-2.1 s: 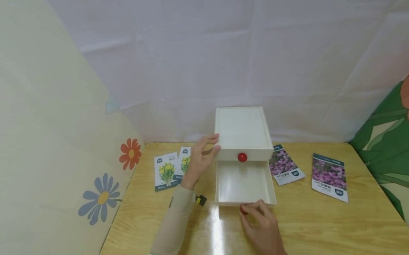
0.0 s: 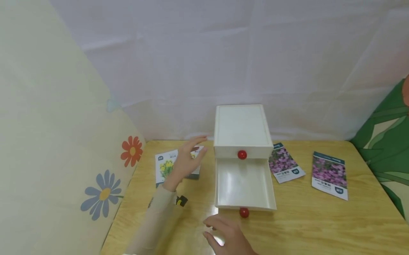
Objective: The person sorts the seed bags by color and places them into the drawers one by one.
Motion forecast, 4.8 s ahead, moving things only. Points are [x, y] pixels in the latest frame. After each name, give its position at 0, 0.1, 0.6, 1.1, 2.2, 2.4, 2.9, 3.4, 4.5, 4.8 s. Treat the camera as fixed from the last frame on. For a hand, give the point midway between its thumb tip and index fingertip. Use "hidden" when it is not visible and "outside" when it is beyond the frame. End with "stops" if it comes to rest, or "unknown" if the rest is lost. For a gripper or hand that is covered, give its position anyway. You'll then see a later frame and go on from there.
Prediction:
yellow-flower seed packet: [191, 161] [191, 161] [191, 161] [191, 161] [190, 162] [190, 163] [188, 163] [187, 164] [184, 164] [181, 165]
left hand: [208, 145] [205, 144] [192, 143] [188, 144] [188, 150] [188, 150] [184, 149] [182, 148] [174, 151] [174, 149]
right hand: [204, 231] [199, 230] [190, 208] [189, 193] [193, 180] [193, 179] [195, 177] [198, 175] [193, 177] [190, 177]

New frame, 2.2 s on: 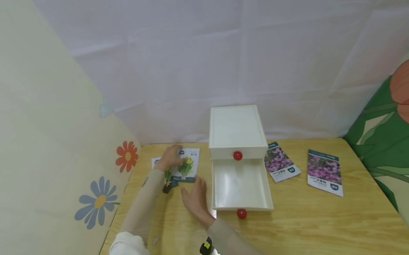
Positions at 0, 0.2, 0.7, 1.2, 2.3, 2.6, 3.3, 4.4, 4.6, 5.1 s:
yellow-flower seed packet: [186, 165] [186, 166] [184, 166] [183, 167] [180, 167] [177, 168] [174, 165] [176, 166] [176, 167] [180, 170]
left hand: [185, 153] [185, 153] [181, 152] [178, 151] [170, 155] [170, 152] [165, 151] [157, 155] [157, 158] [159, 163]
right hand: [190, 183] [190, 182] [192, 180] [194, 177] [189, 180] [187, 180] [182, 177] [193, 173] [194, 174] [202, 176]

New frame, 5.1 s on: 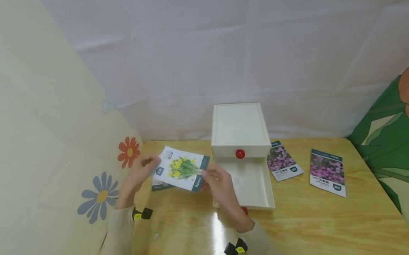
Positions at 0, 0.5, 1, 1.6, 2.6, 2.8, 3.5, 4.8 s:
yellow-flower seed packet: [182, 169] [189, 173] [197, 176] [208, 178] [224, 180] [226, 180] [236, 179] [241, 174]
left hand: [160, 160] [167, 167] [176, 173] [186, 176] [200, 180] [202, 179] [215, 188] [220, 185]
right hand: [203, 174] [214, 177] [225, 179] [236, 179] [253, 183] [255, 185] [265, 189] [271, 180]

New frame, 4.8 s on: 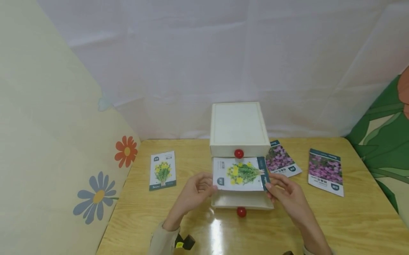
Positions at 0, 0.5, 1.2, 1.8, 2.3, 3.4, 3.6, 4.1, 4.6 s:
left hand: [219, 185] [218, 185] [218, 178] [219, 176] [219, 175] [218, 178] [218, 178] [213, 175] [201, 172]
right hand: [270, 180] [270, 180] [269, 175] [267, 174] [266, 171] [265, 175] [265, 175] [252, 179] [229, 185]

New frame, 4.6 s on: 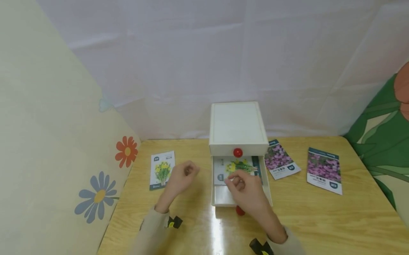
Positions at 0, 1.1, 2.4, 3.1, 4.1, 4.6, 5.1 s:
left hand: [200, 172] [182, 165] [166, 159] [158, 157] [158, 161] [159, 162] [152, 162]
right hand: [228, 183] [193, 187] [176, 187] [174, 182] stops

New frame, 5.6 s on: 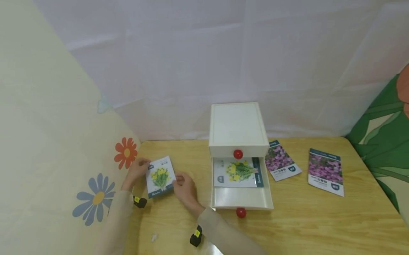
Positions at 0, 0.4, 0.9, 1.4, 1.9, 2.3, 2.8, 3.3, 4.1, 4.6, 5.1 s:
yellow-flower seed packet: [160, 176] [161, 174] [161, 174] [162, 175] [162, 176] [161, 178] [162, 178] [166, 178] [177, 180] [184, 181] [196, 182]
left hand: [149, 164] [149, 161] [148, 161] [148, 162] [152, 159] [151, 159] [149, 161] [149, 163] [155, 172] [162, 174] [173, 178]
right hand: [174, 180] [174, 180] [173, 183] [172, 187] [173, 187] [172, 189] [175, 189] [184, 186] [202, 184] [213, 184] [225, 183]

